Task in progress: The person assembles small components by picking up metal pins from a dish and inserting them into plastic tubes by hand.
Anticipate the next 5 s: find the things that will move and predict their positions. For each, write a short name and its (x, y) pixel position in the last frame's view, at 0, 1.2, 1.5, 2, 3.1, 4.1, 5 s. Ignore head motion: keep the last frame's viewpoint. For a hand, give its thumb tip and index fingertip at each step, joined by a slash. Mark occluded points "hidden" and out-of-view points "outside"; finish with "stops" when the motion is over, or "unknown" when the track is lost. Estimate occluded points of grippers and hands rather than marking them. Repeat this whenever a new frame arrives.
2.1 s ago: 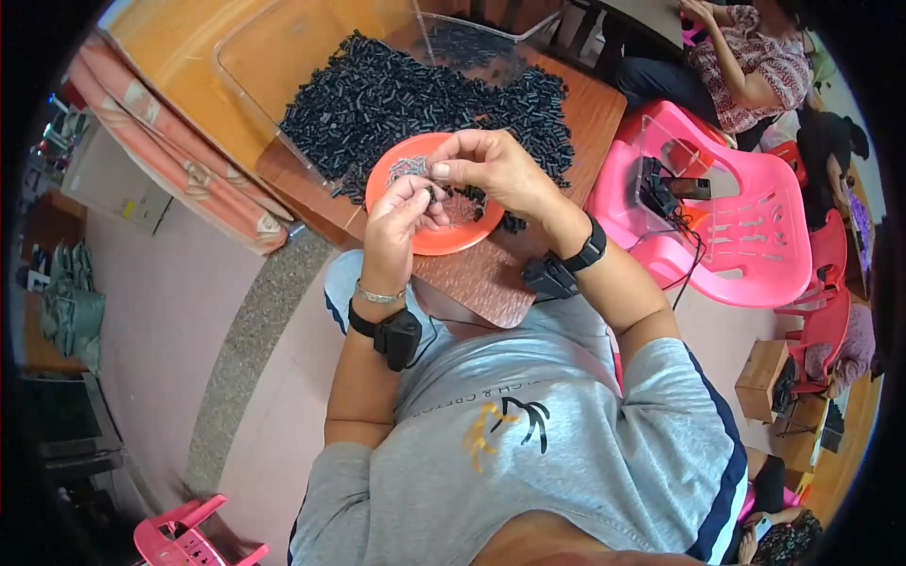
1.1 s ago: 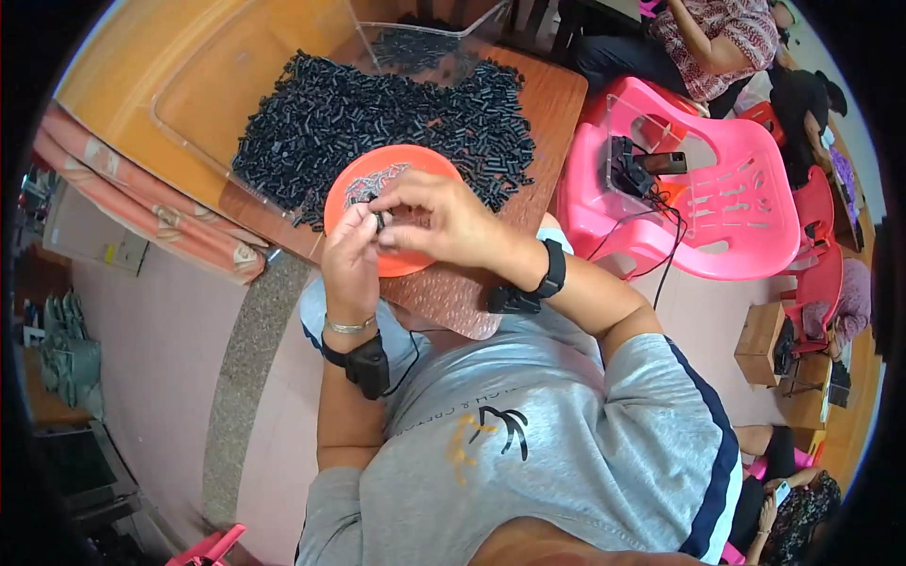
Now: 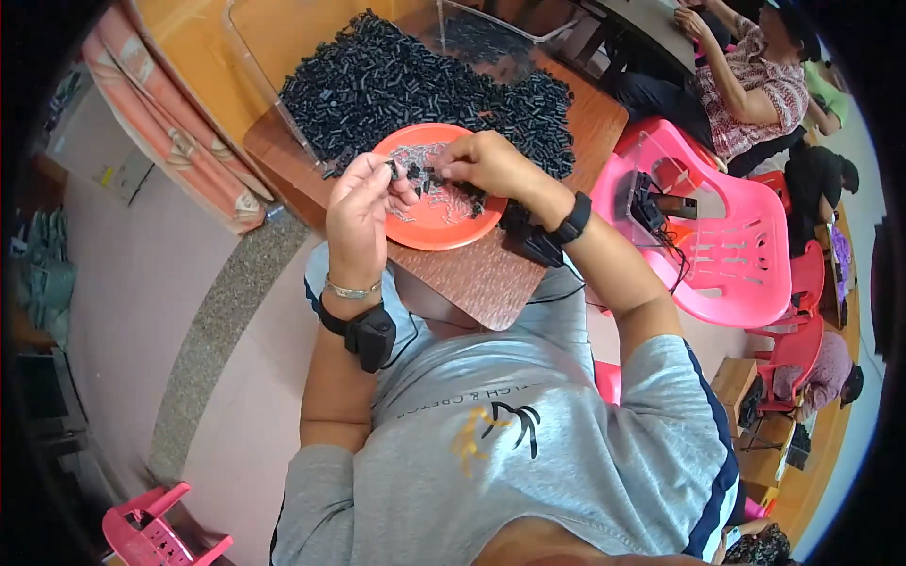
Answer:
black plastic tube: (392, 170) (426, 182) (421, 182) (427, 186) (443, 196) (449, 196) (459, 204)
left hand: (379, 166)/(395, 171) (412, 176)/(431, 181) (407, 176)/(427, 180) (415, 179)/(431, 185) (432, 188)/(450, 198) (441, 190)/(451, 195) (446, 192)/(464, 198)
right hand: (445, 175)/(438, 170) (455, 179)/(446, 172) (449, 193)/(436, 176) (457, 166)/(443, 163) (455, 171)/(438, 167) (461, 173)/(447, 169) (466, 182)/(454, 176)

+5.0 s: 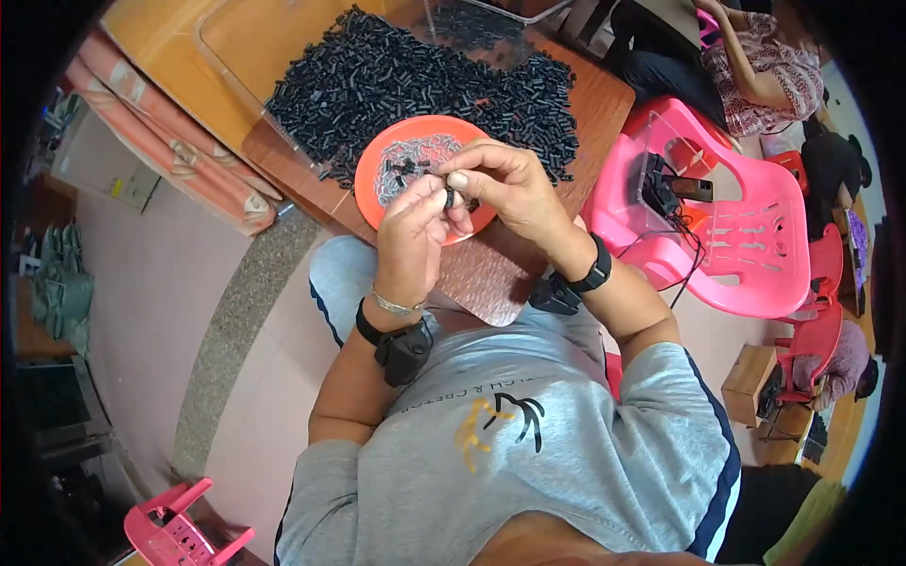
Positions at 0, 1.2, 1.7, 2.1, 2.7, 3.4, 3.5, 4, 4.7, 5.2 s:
black plastic tube: (450, 200) (437, 193) (442, 191) (444, 194) (450, 195) (483, 209) (484, 205) (480, 211) (483, 222) (477, 206)
left hand: (436, 188)/(457, 193) (426, 182)/(439, 181) (431, 181)/(442, 175) (429, 191)/(444, 174) (439, 188)/(457, 178) (473, 201)/(490, 204) (470, 202)/(487, 207) (468, 208)/(480, 216) (469, 201)/(482, 212) (454, 196)/(460, 212)
right hand: (456, 177)/(444, 171) (440, 216)/(432, 169) (442, 210)/(440, 178) (447, 210)/(443, 179) (455, 210)/(446, 178) (479, 229)/(481, 189) (481, 228)/(485, 190) (480, 230)/(481, 196) (491, 214)/(495, 208) (495, 206)/(501, 202)

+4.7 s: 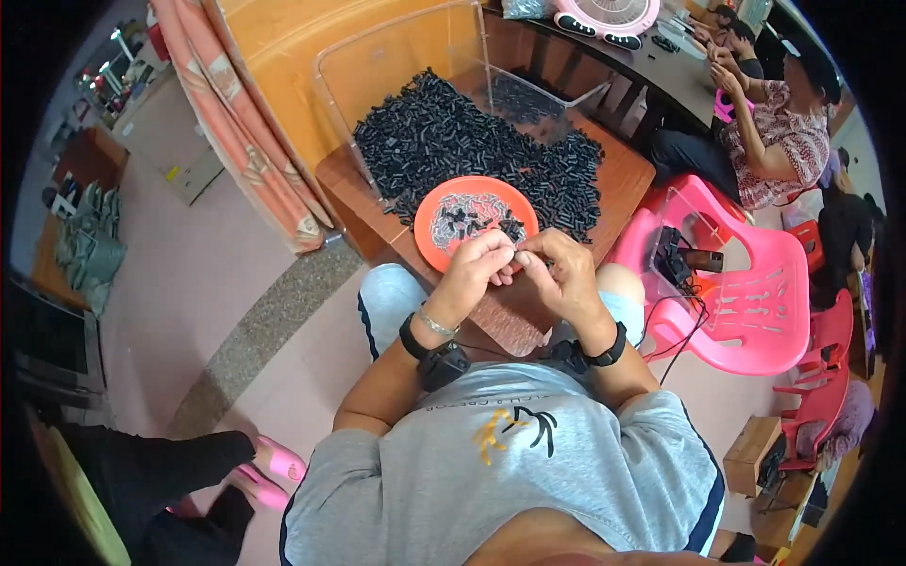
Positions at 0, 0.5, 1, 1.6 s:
black plastic tube: (515, 265) (512, 252) (514, 245) hidden
left hand: (507, 247)/(516, 258) (495, 242)/(498, 256) (388, 213)/(395, 216) (401, 222)/(405, 225)
right hand: (522, 259)/(527, 254) (526, 253)/(531, 252) (527, 248)/(530, 241) (585, 54)/(588, 42)

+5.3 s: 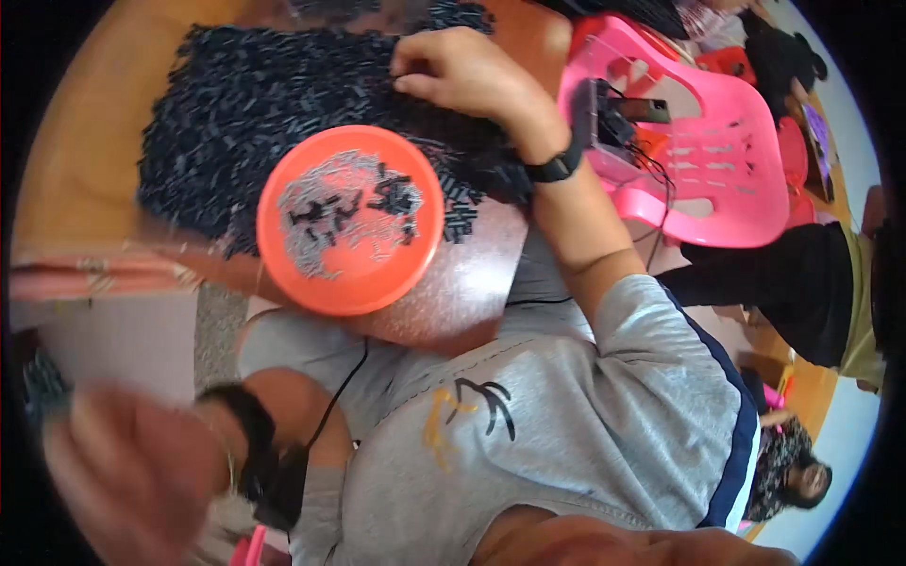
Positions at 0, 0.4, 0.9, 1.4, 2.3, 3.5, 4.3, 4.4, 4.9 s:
black plastic tube: hidden hidden (349, 142) (339, 159) (338, 178) (307, 166) (276, 167) (267, 171) (261, 173)
left hand: outside/(142, 559) (242, 183)/(272, 182) (314, 160)/(335, 162) (328, 165)/(343, 165) (323, 164)/(338, 146) (300, 170)/(315, 170) (270, 167)/(285, 167) (259, 172)/(273, 171) (250, 174)/(266, 171)
right hand: (404, 85)/(406, 71) (405, 106)/(402, 91) (366, 144)/(358, 132) (362, 155)/(345, 141) (345, 184)/(323, 161) (444, 73)/(437, 59) (465, 52)/(456, 37) (500, 37)/(491, 26) (543, 165)/(543, 139)

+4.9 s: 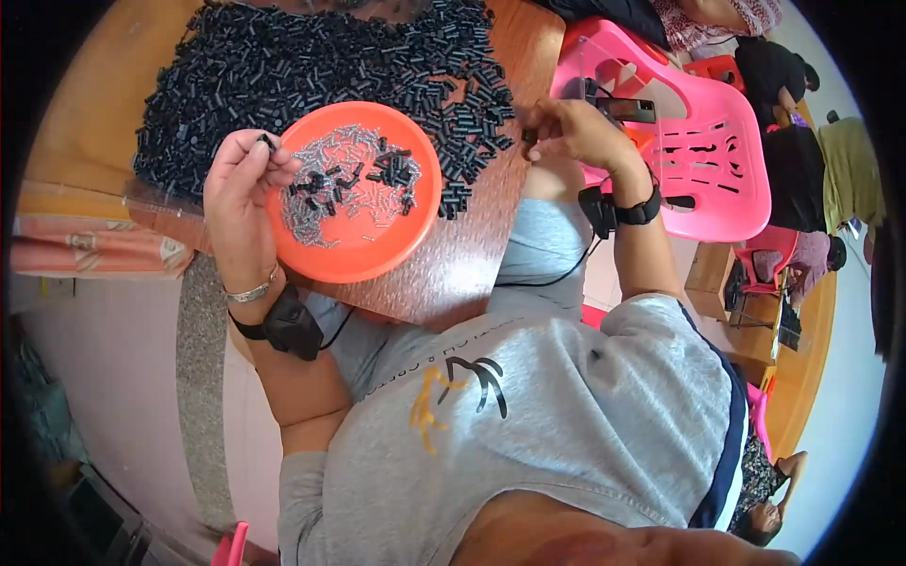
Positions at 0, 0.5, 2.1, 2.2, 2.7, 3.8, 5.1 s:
black plastic tube: (268, 141) (272, 140) (259, 127) (260, 128) (253, 130) (267, 126) (331, 132)
left hand: (257, 142)/(273, 140) (260, 141)/(275, 142) (246, 134)/(263, 130) (246, 134)/(264, 129) (239, 136)/(257, 130) (253, 131)/(272, 126) (323, 133)/(340, 134)
right hand: (534, 153)/(535, 129) (479, 129)/(481, 106) (466, 103)/(466, 95) (454, 102)/(453, 95) (352, 147)/(346, 141) (369, 146)/(357, 143) (335, 105)/(325, 104)

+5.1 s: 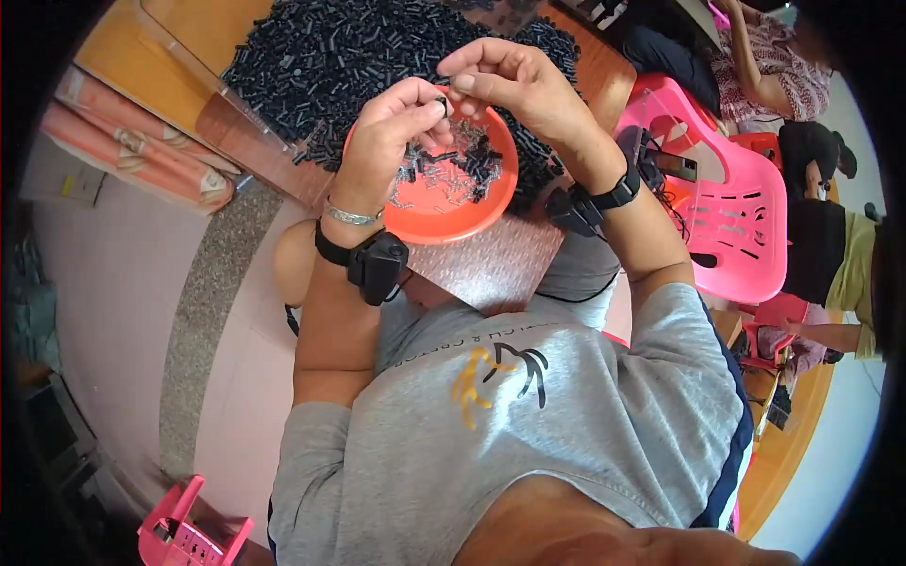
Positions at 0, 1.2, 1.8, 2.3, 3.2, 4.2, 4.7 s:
black plastic tube: (442, 105) (434, 95) (415, 89) (409, 88) (450, 115) (450, 121) (461, 127)
left hand: (435, 102)/(447, 110) (418, 91)/(437, 99) (401, 86)/(414, 91) (396, 84)/(409, 90) (440, 112)/(451, 119) (441, 115)/(455, 124) (451, 121)/(462, 129)
right hand: (458, 81)/(445, 79) (455, 111)/(446, 88) (464, 163)/(459, 152) (453, 157)/(442, 146) (462, 117)/(457, 110) (480, 91)/(463, 87) (476, 99)/(465, 102)

